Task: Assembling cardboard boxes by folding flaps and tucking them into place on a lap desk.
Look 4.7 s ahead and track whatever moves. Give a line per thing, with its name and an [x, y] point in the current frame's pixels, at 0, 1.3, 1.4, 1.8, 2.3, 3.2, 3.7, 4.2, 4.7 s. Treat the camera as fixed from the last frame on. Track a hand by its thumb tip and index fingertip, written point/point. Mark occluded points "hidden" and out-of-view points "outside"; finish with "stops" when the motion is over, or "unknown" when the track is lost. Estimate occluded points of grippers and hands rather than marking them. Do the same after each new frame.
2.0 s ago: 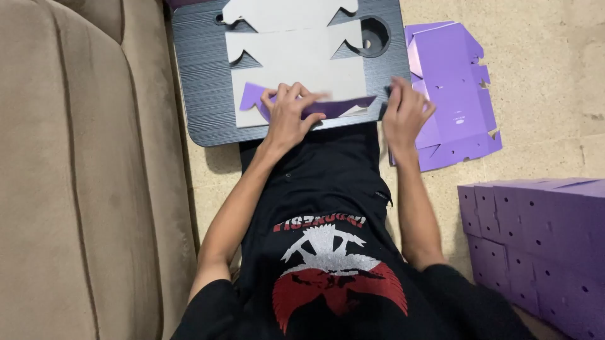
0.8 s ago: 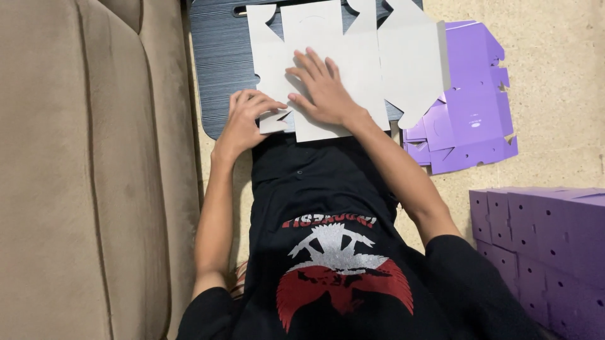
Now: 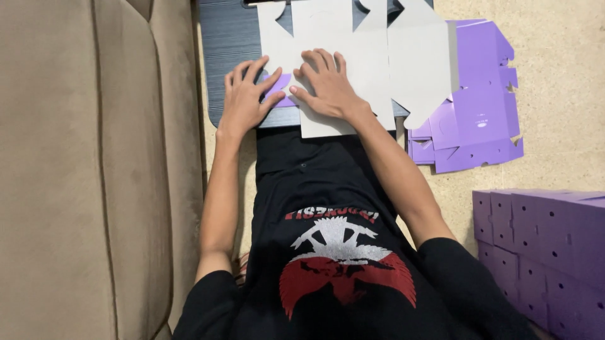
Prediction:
left hand: [283, 94]/[282, 71] [275, 98]/[284, 76] [273, 97]/[283, 75] [280, 107]/[285, 76] [271, 105]/[279, 78] [280, 11]/[274, 18] [276, 54]/[275, 38] [270, 56]/[273, 36] [279, 54]/[269, 35]
right hand: [291, 88]/[300, 77] [277, 103]/[295, 48] [278, 105]/[294, 48] [276, 100]/[293, 50] [287, 102]/[291, 53] [280, 97]/[289, 52] [279, 94]/[278, 54] [268, 66]/[273, 34] [273, 61]/[284, 34]

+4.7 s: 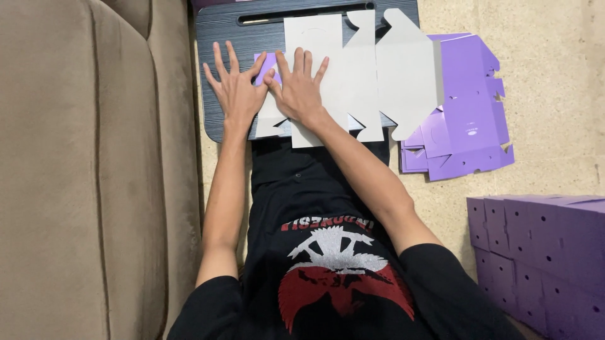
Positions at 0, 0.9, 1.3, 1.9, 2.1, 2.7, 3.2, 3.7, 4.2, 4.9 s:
left hand: [273, 70]/[263, 52] [270, 72]/[262, 41] [270, 74]/[268, 44] [272, 73]/[265, 45] [274, 74]/[263, 44] [273, 75]/[260, 45] [272, 74]/[264, 50] [279, 82]/[265, 51] [277, 77]/[263, 55] [260, 36]/[222, 9]
right hand: [267, 76]/[278, 51] [283, 79]/[279, 52] [286, 83]/[284, 55] [274, 73]/[275, 50] [276, 72]/[278, 49] [278, 74]/[275, 50] [278, 74]/[280, 48] [281, 76]/[295, 43] [337, 80]/[333, 67] [341, 150]/[340, 109]

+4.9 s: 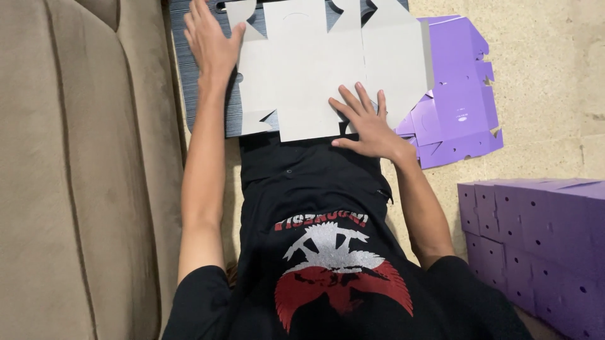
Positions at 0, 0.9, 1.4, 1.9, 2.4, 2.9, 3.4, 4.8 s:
purple cardboard box with white inside: [323, 64] [323, 64] [322, 61] [320, 52] [319, 50] [318, 45] stops
left hand: [242, 22]/outside [282, 112]/[277, 74] [288, 127]/[291, 107] [290, 99]/[296, 92] [296, 89]/[300, 78] [300, 76]/[295, 72] [303, 86]/[295, 80] [298, 81]/[291, 86]
right hand: [332, 143]/[330, 99] [328, 135]/[332, 103] [332, 115]/[331, 105] [331, 102]/[330, 89] [329, 128]/[332, 98] [350, 118]/[345, 98] [345, 89]/[351, 65] [317, 80]/[298, 62]

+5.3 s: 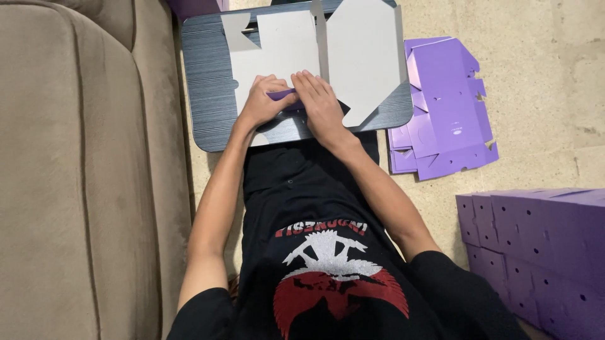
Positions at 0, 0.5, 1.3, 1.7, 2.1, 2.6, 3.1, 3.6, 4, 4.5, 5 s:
purple cardboard box with white inside: [314, 60] [314, 61] [314, 61] [316, 60] [315, 60] [312, 52] [312, 44] [300, 53] [311, 57] [302, 53] [288, 65]
left hand: [300, 96]/[295, 99] [298, 95]/[287, 104] [301, 97]/[291, 105] [303, 96]/[294, 104] [302, 96]/[302, 93] [227, 55]/[249, 56] [255, 71]/[245, 61] [274, 73]/[272, 56] [289, 93]/[294, 81] [304, 115]/[310, 80] [299, 56]/[306, 55]
right hand: [308, 95]/[293, 76] [299, 106]/[286, 77] [315, 111]/[300, 77] [313, 100]/[304, 79] [317, 96]/[300, 80] [319, 71]/[309, 63] [319, 65]/[312, 58] [310, 75]/[301, 70] [311, 97]/[302, 87] [304, 99]/[315, 97] [323, 77]/[316, 76]

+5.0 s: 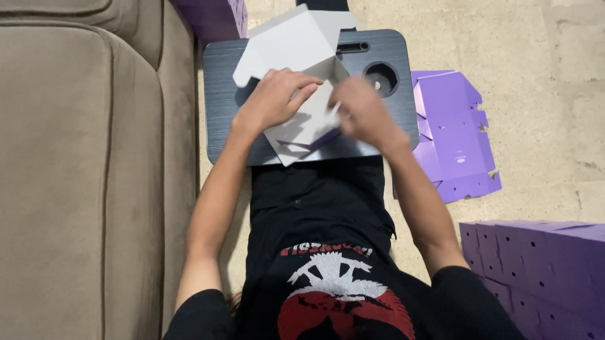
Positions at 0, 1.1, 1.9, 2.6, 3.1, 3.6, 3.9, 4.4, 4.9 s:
purple cardboard box with white inside: [304, 93] [304, 87] [307, 86] [299, 87] [302, 82] [305, 76] [304, 77] [301, 79] [297, 77]
left hand: [316, 86]/[322, 85] [313, 133]/[314, 126] [322, 118]/[310, 119] [314, 120]/[306, 120] [310, 122]/[312, 113] [312, 118]/[315, 109] [317, 113]/[311, 113] [319, 116]/[312, 117] [316, 122]/[319, 107]
right hand: [336, 105]/[330, 104] [332, 127]/[332, 115] [351, 117]/[350, 96] [350, 113]/[338, 95] [346, 112]/[336, 98] [345, 107]/[333, 94] [343, 110]/[334, 90] [349, 112]/[333, 96] [337, 106]/[328, 97]

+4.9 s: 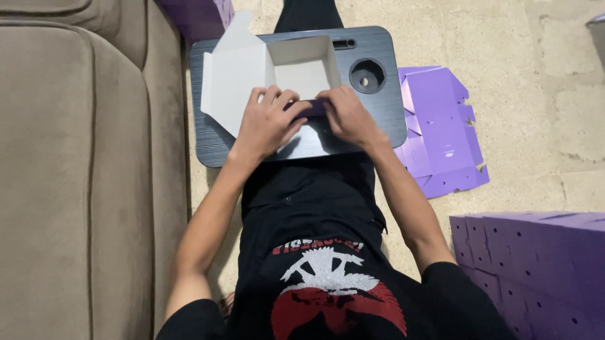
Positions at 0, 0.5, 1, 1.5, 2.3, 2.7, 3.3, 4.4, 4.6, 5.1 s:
purple cardboard box with white inside: [284, 76] [278, 71] [281, 79] [281, 78] [295, 73] [300, 93] [296, 85] [297, 80] stops
left hand: [304, 120]/[307, 105] [247, 123]/[254, 90] [281, 101]/[273, 84] [282, 91]/[269, 79] [279, 106]/[269, 93] [270, 95]/[242, 75] [261, 99]/[241, 80] [256, 87]/[230, 50] [264, 83]/[225, 56] [265, 83]/[225, 55]
right hand: [324, 104]/[316, 95] [320, 84]/[306, 77] [319, 92]/[303, 87] [319, 93]/[303, 86] [300, 115]/[292, 107] [335, 88]/[349, 69] [332, 84]/[328, 68] [331, 84]/[336, 67] [335, 82]/[334, 68] [340, 75]/[344, 60]

